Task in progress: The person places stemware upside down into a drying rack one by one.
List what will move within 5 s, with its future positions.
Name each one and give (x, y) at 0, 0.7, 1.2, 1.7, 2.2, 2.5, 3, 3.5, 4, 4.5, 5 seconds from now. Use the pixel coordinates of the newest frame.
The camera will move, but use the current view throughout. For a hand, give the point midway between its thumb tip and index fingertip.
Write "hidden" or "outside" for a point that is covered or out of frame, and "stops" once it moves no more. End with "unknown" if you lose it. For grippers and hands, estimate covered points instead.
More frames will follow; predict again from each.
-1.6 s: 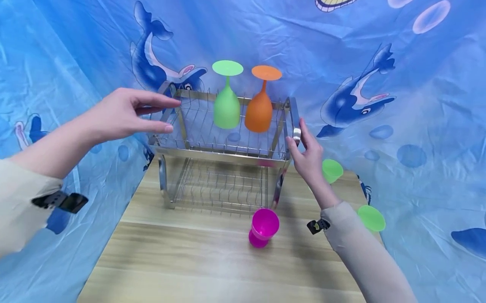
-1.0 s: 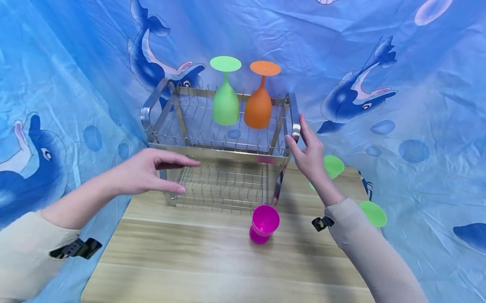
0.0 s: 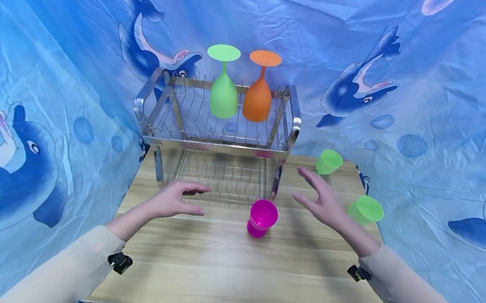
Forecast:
magenta plastic wine glass: (261, 219) (261, 219) (261, 219) (261, 217) (261, 214) (261, 210) (256, 203) (251, 194) (250, 187) (249, 186) (241, 191)
left hand: (202, 202) (207, 206) (205, 209) (206, 212) (210, 212) (215, 212) (228, 208) (230, 201) (230, 198) (227, 196) (216, 196)
right hand: (293, 182) (268, 212) (263, 214) (260, 216) (261, 212) (265, 207) (263, 200) (262, 190) (262, 184) (265, 182) (267, 192)

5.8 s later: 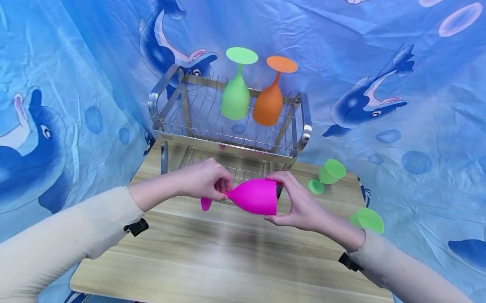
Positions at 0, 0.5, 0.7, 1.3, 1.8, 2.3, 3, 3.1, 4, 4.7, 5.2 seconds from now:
magenta plastic wine glass: (246, 196) (249, 192) (250, 188) (252, 187) (249, 187) (247, 190) (246, 193) (247, 193) (244, 190) (241, 191) (237, 188)
left hand: (221, 198) (225, 194) (221, 208) (225, 212) (225, 195) (227, 179) (232, 176) (232, 176) (228, 172) (224, 170) (223, 166)
right hand: (262, 199) (266, 196) (264, 194) (267, 193) (264, 195) (259, 198) (258, 201) (258, 200) (255, 199) (275, 195) (312, 142)

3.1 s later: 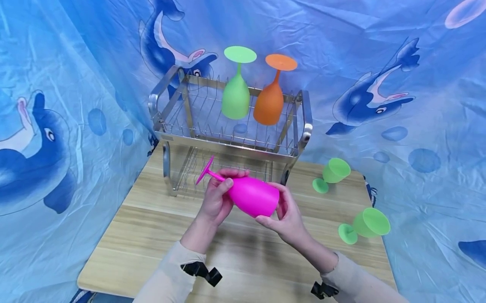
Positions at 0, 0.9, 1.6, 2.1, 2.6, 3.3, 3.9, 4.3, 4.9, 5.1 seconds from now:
magenta plastic wine glass: (246, 193) (243, 190) (240, 191) (236, 188) (231, 176) (199, 100) (195, 71) (194, 80) (197, 84) (198, 87)
left hand: (231, 176) (227, 172) (222, 170) (221, 166) (220, 150) (200, 67) (199, 47) (199, 56) (202, 66) (205, 67)
right hand: (258, 200) (255, 199) (275, 195) (312, 141) (304, 125) stops

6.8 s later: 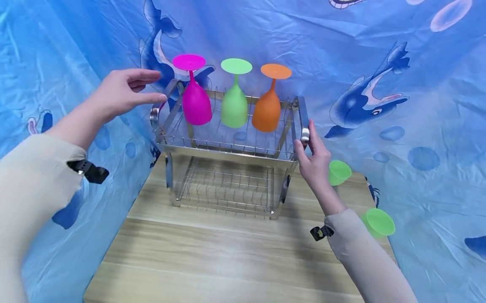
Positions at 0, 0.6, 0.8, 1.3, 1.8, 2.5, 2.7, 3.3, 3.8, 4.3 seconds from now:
left hand: (154, 82) (138, 105) (135, 117) (134, 159) (162, 186) (185, 201) (190, 203) (194, 204) (196, 206) (204, 209)
right hand: (301, 129) (302, 130) (306, 133) (340, 153) (346, 169) (340, 172) (340, 170) (338, 170) (340, 169) (345, 176)

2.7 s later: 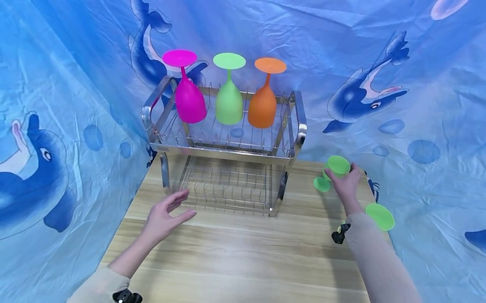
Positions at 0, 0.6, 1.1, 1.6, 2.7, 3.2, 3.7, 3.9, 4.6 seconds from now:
green plastic wine glass: (333, 172) (334, 171) (334, 169) (336, 175) (288, 207) (268, 201) (259, 198) (257, 197) (245, 200)
left hand: (185, 203) (190, 204) (192, 206) (200, 209) (251, 211) (249, 202) (245, 205) (242, 204) (227, 202)
right hand: (338, 166) (337, 166) (338, 165) (343, 172) (305, 198) (287, 192) (283, 187) (281, 187) (276, 197)

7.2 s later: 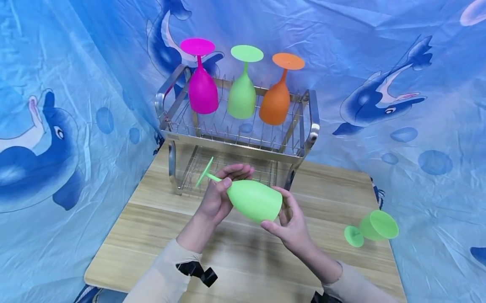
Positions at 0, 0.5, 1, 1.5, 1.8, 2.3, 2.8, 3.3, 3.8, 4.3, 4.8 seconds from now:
green plastic wine glass: (247, 196) (248, 193) (246, 192) (246, 191) (245, 191) (248, 190) (247, 187) (236, 177) (223, 133) (209, 82) (206, 90)
left hand: (232, 173) (229, 174) (226, 174) (227, 173) (228, 171) (231, 168) (231, 163) (225, 149) (223, 105) (211, 53) (208, 63)
right hand: (262, 206) (261, 203) (258, 203) (257, 202) (255, 204) (256, 203) (258, 205) (319, 143) (311, 121) stops

